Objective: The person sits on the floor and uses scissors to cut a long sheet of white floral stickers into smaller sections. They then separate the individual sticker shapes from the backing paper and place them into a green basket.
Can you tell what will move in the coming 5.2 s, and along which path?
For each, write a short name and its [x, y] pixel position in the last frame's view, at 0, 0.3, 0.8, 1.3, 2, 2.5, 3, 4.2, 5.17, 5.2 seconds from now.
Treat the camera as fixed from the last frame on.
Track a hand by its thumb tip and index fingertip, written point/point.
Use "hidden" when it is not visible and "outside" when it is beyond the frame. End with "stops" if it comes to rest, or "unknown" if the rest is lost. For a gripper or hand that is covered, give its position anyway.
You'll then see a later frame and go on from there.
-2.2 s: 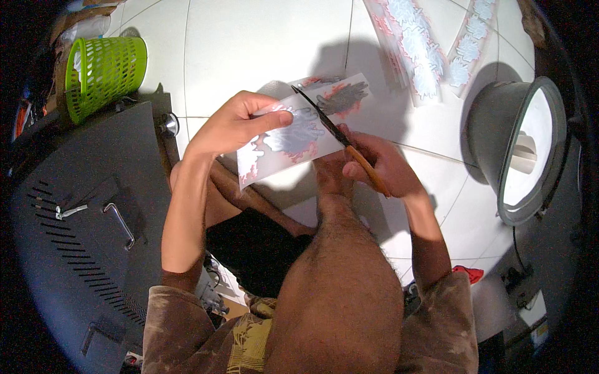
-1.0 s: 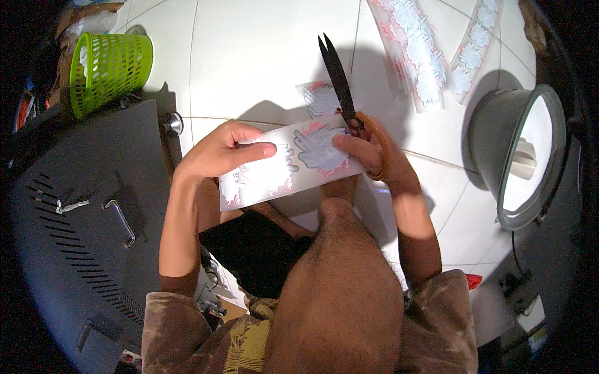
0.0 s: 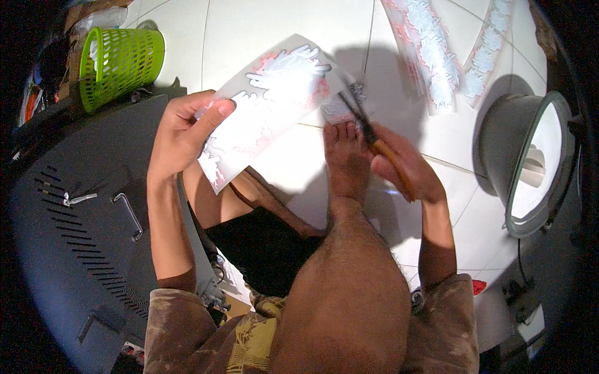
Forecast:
orange-handled scissors: [374, 140] [353, 156] [351, 154] [349, 155] [345, 132] [346, 136] [352, 135] [361, 117] [382, 115] [382, 115]
short floral sticker strip: [264, 108] [284, 117] [286, 119] [301, 130] [306, 106] [303, 113] [309, 125] [307, 160] stops
left hand: [232, 107]/[236, 114] [251, 109]/[250, 123] [254, 111]/[253, 123] [274, 121]/[273, 128] [278, 96]/[282, 108] [278, 101]/[280, 113] [305, 114]/[307, 123] [285, 152]/[287, 158] [275, 149]/[264, 159] [275, 148]/[265, 159]
right hand: [374, 162]/[361, 139] [346, 194]/[358, 159] [347, 197]/[358, 162] [344, 193]/[343, 151] [336, 165]/[347, 152] [346, 174]/[340, 139] [350, 159]/[346, 142] [345, 147]/[345, 136] [353, 144]/[353, 122] [354, 144]/[354, 123]

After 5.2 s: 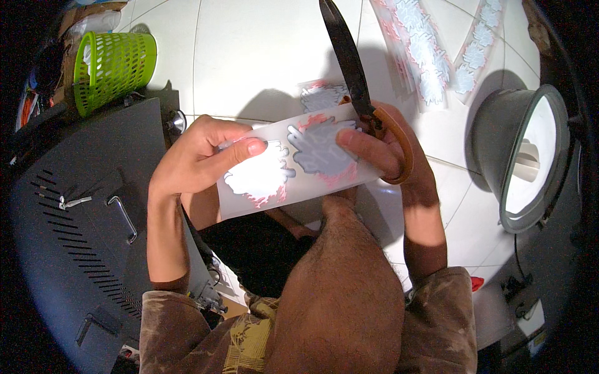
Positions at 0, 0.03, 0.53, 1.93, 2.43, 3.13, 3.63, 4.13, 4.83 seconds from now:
orange-handled scissors: [369, 112] [369, 112] [369, 109] [341, 165] [339, 158] [335, 146] [337, 142] [340, 145] [351, 136]
short floral sticker strip: [292, 161] [292, 161] [292, 159] [295, 133] [299, 126] [295, 115] [292, 115] [288, 123] [303, 129]
left hand: [262, 149]/[253, 160] [262, 148]/[253, 159] [265, 152]/[257, 153] [257, 122]/[253, 134] [267, 121]/[265, 127] [271, 107]/[271, 115] [275, 102]/[277, 111] [274, 108]/[275, 119] [310, 116]/[308, 125]
right hand: [340, 142]/[340, 120] [340, 142]/[342, 121] [342, 135]/[346, 119] [341, 217]/[339, 163] [337, 203]/[332, 158] [349, 193]/[323, 155] [333, 190]/[333, 155] [336, 195]/[332, 145] [355, 159]/[344, 149]

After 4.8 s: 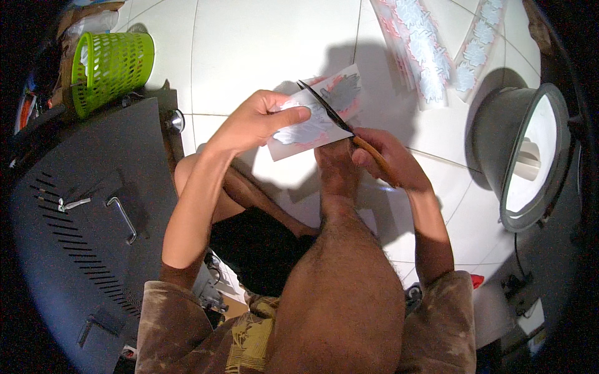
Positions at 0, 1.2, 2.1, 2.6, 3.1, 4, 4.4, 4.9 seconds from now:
orange-handled scissors: [350, 135] [410, 164] [414, 168] stops
short floral sticker strip: [301, 127] [327, 96] stops
long floral sticker strip: [422, 47] [422, 47] outside outside outside [158, 81] [210, 223] [235, 213]
left hand: [308, 115]/[307, 124] [320, 102]/[306, 67] [297, 117]/[283, 88] [299, 117]/[286, 91] [294, 115]/[280, 87] [160, 269]/[194, 198] [182, 301]/[182, 296] [219, 201]/[223, 193]
right hand: [354, 158]/[343, 147] [407, 181]/[418, 167] [485, 78]/[481, 82] [458, 83]/[458, 86] [457, 88]/[459, 92] [138, 203]/[122, 183] [227, 125]/[233, 121] [233, 162]/[235, 156]

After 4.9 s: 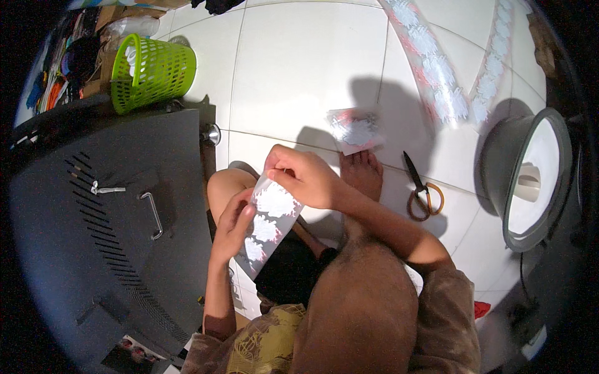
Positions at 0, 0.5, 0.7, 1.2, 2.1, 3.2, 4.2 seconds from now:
orange-handled scissors: [421, 189] [421, 189] [421, 189] [421, 189] [421, 189] [421, 189] [380, 207]
long floral sticker strip: [265, 223] [295, 203] [300, 201] [300, 204] [296, 207] [300, 193] [294, 163]
left hand: [251, 210]/[255, 204] [274, 197]/[275, 204] [271, 194]/[273, 204] [269, 197]/[270, 204] [266, 194]/[266, 200] [286, 189]/[284, 196] [286, 153]/[285, 165]
right hand: [273, 175]/[274, 170] [323, 152]/[322, 158] [331, 148]/[332, 159] [334, 150]/[333, 158] [331, 161]/[330, 165] [374, 151]/[375, 154] [371, 224]/[378, 200]

